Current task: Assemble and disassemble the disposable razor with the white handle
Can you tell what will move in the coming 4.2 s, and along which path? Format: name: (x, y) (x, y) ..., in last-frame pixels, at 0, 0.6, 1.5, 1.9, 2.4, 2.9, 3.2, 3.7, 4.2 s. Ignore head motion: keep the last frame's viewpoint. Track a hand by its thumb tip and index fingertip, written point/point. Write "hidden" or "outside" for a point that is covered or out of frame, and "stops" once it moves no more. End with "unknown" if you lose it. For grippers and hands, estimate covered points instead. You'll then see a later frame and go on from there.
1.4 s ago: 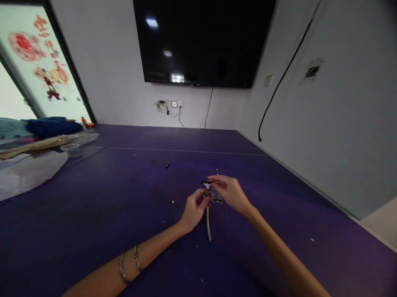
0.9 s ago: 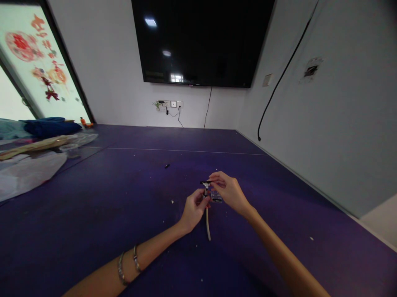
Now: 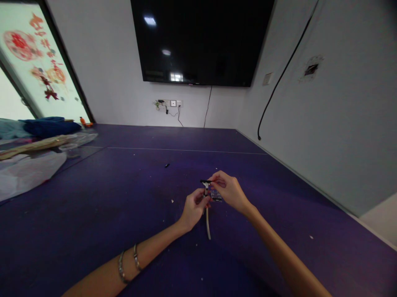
razor with black and silver handle: (207, 191) (207, 191) (191, 179) (196, 185) (198, 202) (198, 203) stops
left hand: (212, 196)/(212, 195) (213, 196)/(212, 194) (198, 176)/(195, 176) (204, 184)/(200, 186) (175, 161)/(176, 173) (173, 160)/(175, 172) (172, 161)/(173, 172) (162, 169)/(163, 170) (166, 168)/(164, 169)
right hand: (213, 183)/(211, 182) (215, 184)/(215, 185) (203, 191)/(204, 194) (197, 198)/(200, 205) (199, 207)/(205, 216) (200, 210)/(204, 217) (202, 200)/(207, 211) (237, 192)/(233, 189) (237, 194)/(233, 189)

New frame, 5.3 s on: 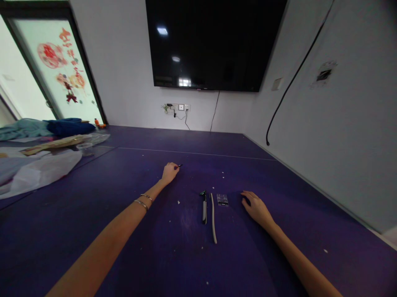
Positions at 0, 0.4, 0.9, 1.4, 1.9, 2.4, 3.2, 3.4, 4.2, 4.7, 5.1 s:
small black razor blade cartridge: (180, 166) (205, 178) (214, 191) (221, 197) (222, 197) (225, 198) (225, 198) (224, 199) (225, 193) (219, 196) (216, 193)
left hand: (179, 168)/(180, 168) (203, 180)/(204, 180) (212, 193)/(214, 193) (216, 200)/(218, 198) (215, 197)/(218, 192) (193, 179)/(195, 180) (188, 179)/(190, 180) (188, 178)/(190, 180) (195, 181)/(197, 182) (217, 199)/(218, 200) (215, 194)/(216, 195)
right hand: (244, 199)/(240, 194) (244, 199)/(239, 194) (240, 196)/(236, 191) (227, 200)/(223, 198) (228, 199)/(225, 198) (227, 200)/(225, 200) (227, 199)/(226, 199) (227, 199)/(225, 199) (228, 194)/(226, 193) (220, 196)/(217, 196) (218, 196)/(216, 190)

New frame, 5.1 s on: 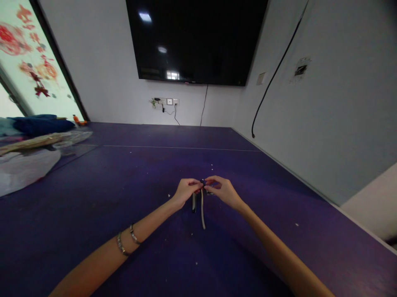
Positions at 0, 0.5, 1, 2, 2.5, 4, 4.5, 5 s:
razor with black and silver handle: (194, 200) (194, 200) (194, 200) (194, 200) (194, 200) (194, 200) (194, 197) (203, 186)
small black razor blade cartridge: (203, 183) (202, 182) (204, 183) (212, 185) (211, 189) (210, 187) hidden hidden
left hand: (203, 185)/(204, 186) (202, 183)/(201, 184) (202, 184)/(202, 186) (188, 176)/(187, 177) (189, 177)/(189, 178) (197, 197)/(192, 201) (197, 200)/(192, 201) (203, 193)/(200, 195)
right hand: (206, 187)/(204, 182) (205, 187)/(204, 185) (207, 188)/(205, 186) (216, 186)/(214, 186) (215, 189)/(213, 190) (215, 188)/(211, 187) (215, 186)/(211, 185) (204, 184)/(204, 184)

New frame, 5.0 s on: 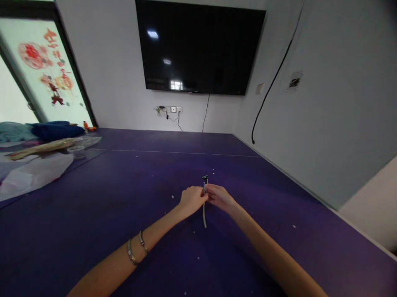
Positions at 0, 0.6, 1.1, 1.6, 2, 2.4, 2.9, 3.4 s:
razor with black and silver handle: (205, 186) (250, 190) (269, 199) stops
curved white razor handle: (204, 210) (204, 210) (204, 206) (208, 202) (225, 205) (256, 193) (284, 201) (279, 203)
left hand: (204, 195)/(202, 197) (210, 204)/(203, 207) (205, 204)/(201, 206) (209, 201)/(205, 205) (225, 204)/(220, 205) (222, 194)/(218, 198) (211, 196)/(212, 185) (210, 196)/(211, 185)
right hand: (206, 186)/(206, 186) (246, 188)/(245, 188) (267, 197)/(265, 197) (254, 191)/(252, 190) (220, 193)/(219, 191) (249, 183)/(247, 186) (275, 194)/(277, 197) (267, 194)/(272, 200)

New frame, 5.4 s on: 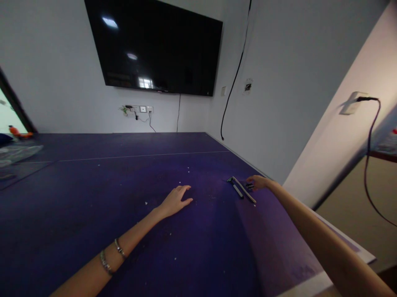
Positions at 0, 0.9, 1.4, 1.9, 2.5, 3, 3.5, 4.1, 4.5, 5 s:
razor with black and silver handle: (236, 187) (236, 187) (236, 187) (236, 187) (236, 187) (236, 187) (235, 186) (197, 182) (185, 186) (165, 190)
left hand: (192, 199)/(191, 188) (169, 192)/(170, 186) (146, 193)/(147, 188) (146, 193)/(146, 188) (146, 194)/(146, 188) (145, 191)/(146, 187) (164, 187)/(167, 187) (197, 183)/(194, 193) (188, 183)/(185, 194) (166, 187)/(165, 191)
right hand: (254, 187)/(246, 184) (234, 179)/(228, 171) (200, 187)/(200, 181) (201, 188)/(201, 183) (201, 188)/(201, 183) (235, 184)/(232, 181) (240, 192)/(239, 194) (202, 187)/(200, 190) (188, 193)/(187, 192) (205, 186)/(206, 192)

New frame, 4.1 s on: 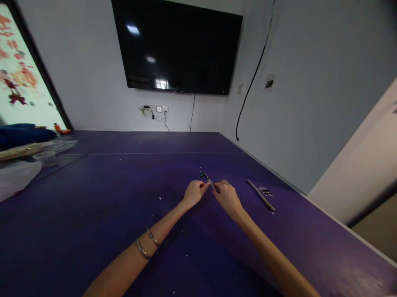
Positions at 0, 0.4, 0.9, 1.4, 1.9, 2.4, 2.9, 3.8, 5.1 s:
razor with black and silver handle: (210, 181) (198, 185) (177, 187) (177, 190) stops
curved white razor handle: (261, 195) (261, 195) (261, 195) (261, 195) (261, 195) (251, 193) (191, 194) (186, 193) (186, 193)
left hand: (210, 183)/(207, 192) (201, 182)/(197, 192) (179, 185)/(177, 188) (180, 188)/(176, 192) (179, 193)/(174, 199) (178, 193)/(174, 199) (179, 193)/(175, 199) (179, 191)/(175, 197) (175, 190)/(173, 197)
right hand: (215, 188)/(213, 190) (200, 192)/(199, 191) (218, 187)/(218, 193) (247, 188)/(247, 192) (261, 195)/(267, 200) (251, 195)/(256, 201) (194, 195)/(196, 199) (193, 190)/(196, 194) (263, 191)/(265, 186)

